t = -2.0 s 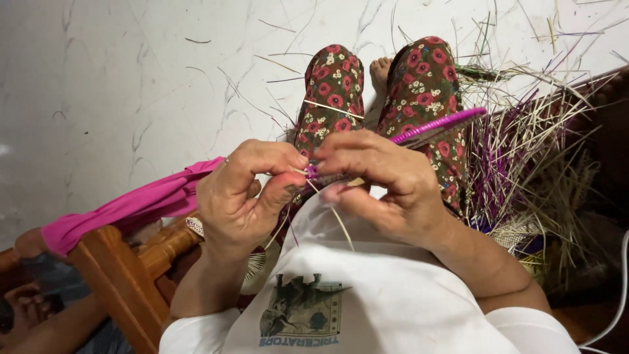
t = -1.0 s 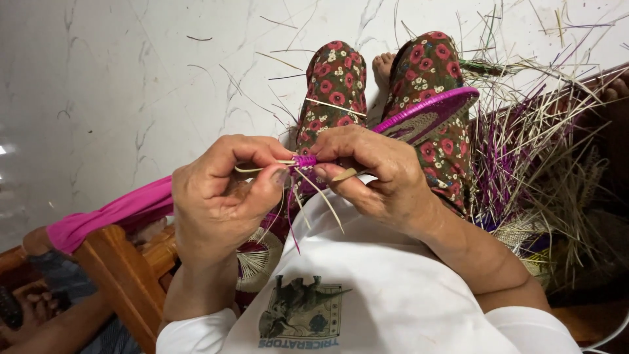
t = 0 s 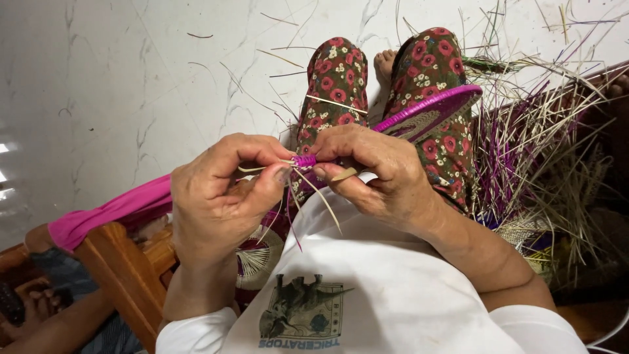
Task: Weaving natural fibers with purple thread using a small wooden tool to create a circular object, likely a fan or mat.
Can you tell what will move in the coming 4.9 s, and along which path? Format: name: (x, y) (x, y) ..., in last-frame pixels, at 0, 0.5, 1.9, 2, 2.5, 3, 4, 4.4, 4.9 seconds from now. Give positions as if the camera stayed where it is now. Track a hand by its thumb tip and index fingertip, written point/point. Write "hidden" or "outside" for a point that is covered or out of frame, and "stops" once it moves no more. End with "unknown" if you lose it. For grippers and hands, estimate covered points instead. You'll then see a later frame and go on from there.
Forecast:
small pointed wooden tool: (344, 175) (344, 174) (314, 154) (312, 155) (310, 158) (316, 163) (312, 163) (314, 165) (316, 168)
left hand: (282, 162)/(278, 160) (293, 164)/(286, 162) (289, 142)/(285, 142) (290, 143)/(285, 143) (292, 146)/(287, 146) (292, 151)/(295, 147) (279, 165)/(273, 168) (286, 164)/(281, 162) (291, 166)/(290, 167)
right hand: (319, 166)/(322, 158) (320, 168)/(321, 157) (322, 160)/(322, 141) (323, 164)/(318, 141) (326, 169)/(316, 146) (325, 173)/(318, 147) (306, 171)/(332, 156) (307, 171)/(321, 155) (308, 174)/(321, 158)

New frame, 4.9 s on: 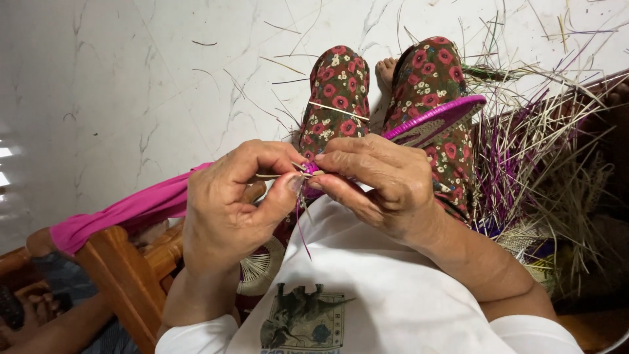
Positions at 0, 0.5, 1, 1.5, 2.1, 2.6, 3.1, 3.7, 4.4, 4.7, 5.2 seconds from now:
small pointed wooden tool: (318, 173) (317, 175) (318, 177) (329, 180) (332, 183) (333, 185) (334, 185) (334, 184) (313, 165) (310, 163) (310, 160)
left hand: (294, 170)/(293, 171) (291, 176)/(288, 173) (292, 177)/(293, 176) (288, 177)/(285, 173) (289, 180)/(283, 174) (282, 182)/(278, 178) (286, 181)/(282, 169) (294, 182)/(287, 170) (286, 159)/(282, 156) (285, 155)/(280, 155) (289, 153)/(285, 148)
right hand: (310, 179)/(324, 163) (312, 181)/(321, 163) (313, 185)/(319, 163) (316, 183)/(322, 163) (317, 184)/(319, 165) (313, 186)/(317, 165) (313, 185)/(316, 164) (314, 184)/(317, 164) (327, 171)/(324, 156) (327, 171)/(320, 149) (325, 173)/(316, 150)

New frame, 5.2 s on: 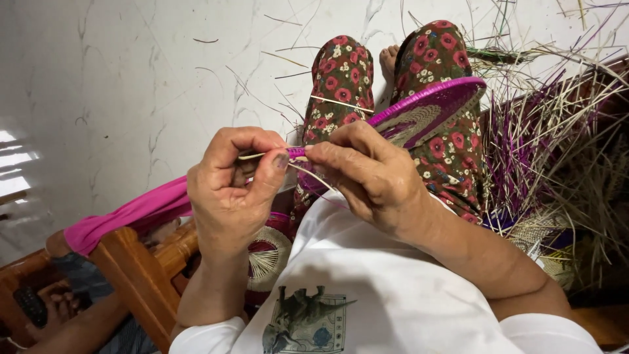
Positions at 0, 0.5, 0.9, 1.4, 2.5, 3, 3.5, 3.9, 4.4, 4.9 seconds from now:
purple and cream woven fan: (399, 126) (400, 124) (400, 127) (399, 123) (409, 120) (406, 122) (408, 122) (409, 120) (408, 119) (422, 115)
small pointed wooden tool: (304, 158) (308, 159) (369, 164) (307, 157) hidden (312, 150) (446, 176) (317, 145) (365, 142) (311, 141)
left hand: (280, 152)/(276, 148) (284, 153)/(279, 146) (284, 152)/(279, 149) (288, 150)/(280, 145) (287, 142)/(279, 139) (289, 141)/(277, 140) (295, 140)/(283, 139) (295, 137)/(286, 133) (294, 138)/(284, 137) (292, 142)/(281, 136)
right hand: (320, 171)/(310, 148) (330, 176)/(323, 152) (332, 166)/(314, 147) (319, 163)/(316, 145) (335, 149)/(331, 131) (331, 158)/(322, 137) (345, 151)/(325, 134) (323, 151)/(324, 133) (336, 151)/(324, 133) (332, 154)/(321, 128)

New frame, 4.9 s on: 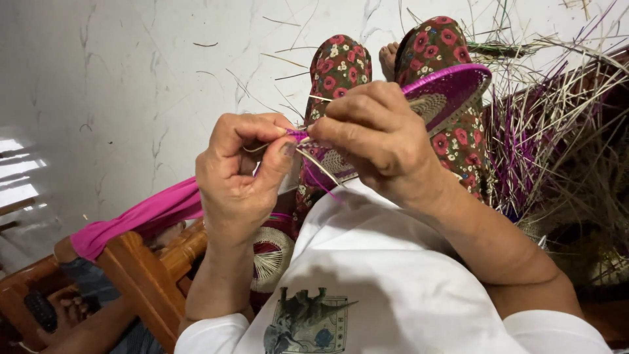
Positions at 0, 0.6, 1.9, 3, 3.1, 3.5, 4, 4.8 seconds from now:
purple and cream woven fan: (418, 111) (405, 105) (392, 115) (400, 113) (399, 111) (405, 114) (403, 116) (403, 105)
left hand: (288, 142)/(278, 136) (286, 140)/(276, 139) (274, 138)/(269, 135) (285, 136)/(280, 132) (288, 137)/(282, 132) (297, 153)/(286, 137) (297, 170)/(286, 159) (278, 154)/(270, 151)
right hand: (327, 153)/(317, 128) (322, 131)/(311, 133) (318, 157)/(312, 133) (327, 146)/(318, 128) (323, 145)/(321, 126) (320, 150)/(325, 130) (314, 177)/(301, 143) (323, 145)/(316, 144)

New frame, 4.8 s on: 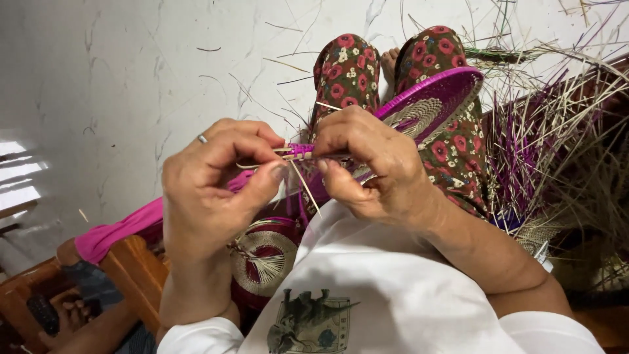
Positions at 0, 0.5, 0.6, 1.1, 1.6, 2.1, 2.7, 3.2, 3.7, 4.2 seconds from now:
left hand: (284, 165)/(276, 161) (278, 156)/(270, 153) (278, 154)/(269, 153) (279, 152)/(268, 154) (277, 152)/(268, 156) (280, 157)/(270, 158) (280, 159)/(274, 159) (273, 163)/(268, 167) (274, 159)/(272, 165) (279, 160)/(273, 159)
right hand: (327, 156)/(321, 155) (310, 154)/(318, 142) (311, 154)/(320, 142) (312, 154)/(326, 144) (311, 156)/(329, 148) (311, 160)/(329, 152) stops

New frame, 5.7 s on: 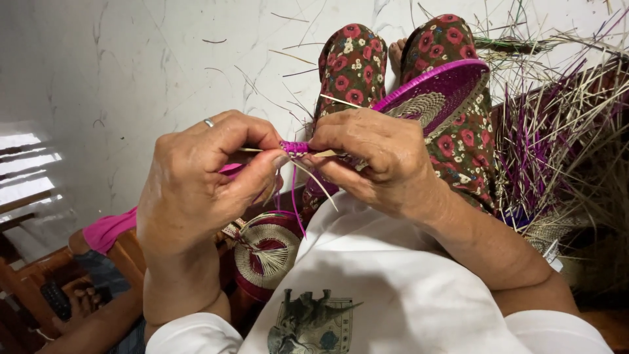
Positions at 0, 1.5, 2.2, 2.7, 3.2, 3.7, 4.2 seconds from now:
purple and cream woven fan: (407, 109) (404, 104) (399, 107) (377, 112) (394, 104) (414, 85) (406, 88)
small pointed wooden tool: hidden (366, 154) (391, 143) (372, 138) (350, 131) (324, 123) (314, 122)
left hand: (284, 149)/(274, 148) (300, 161)/(301, 127) (321, 166)/(323, 135) (308, 140)/(317, 113) (317, 118)/(318, 102) (292, 104)/(306, 100) (286, 107)/(297, 104)
right hand: (306, 158)/(314, 140) (366, 138)/(366, 141) (413, 145)/(392, 142) (383, 141)/(375, 128) (385, 168)/(370, 135) (337, 135)/(333, 110) (331, 135)/(323, 109)

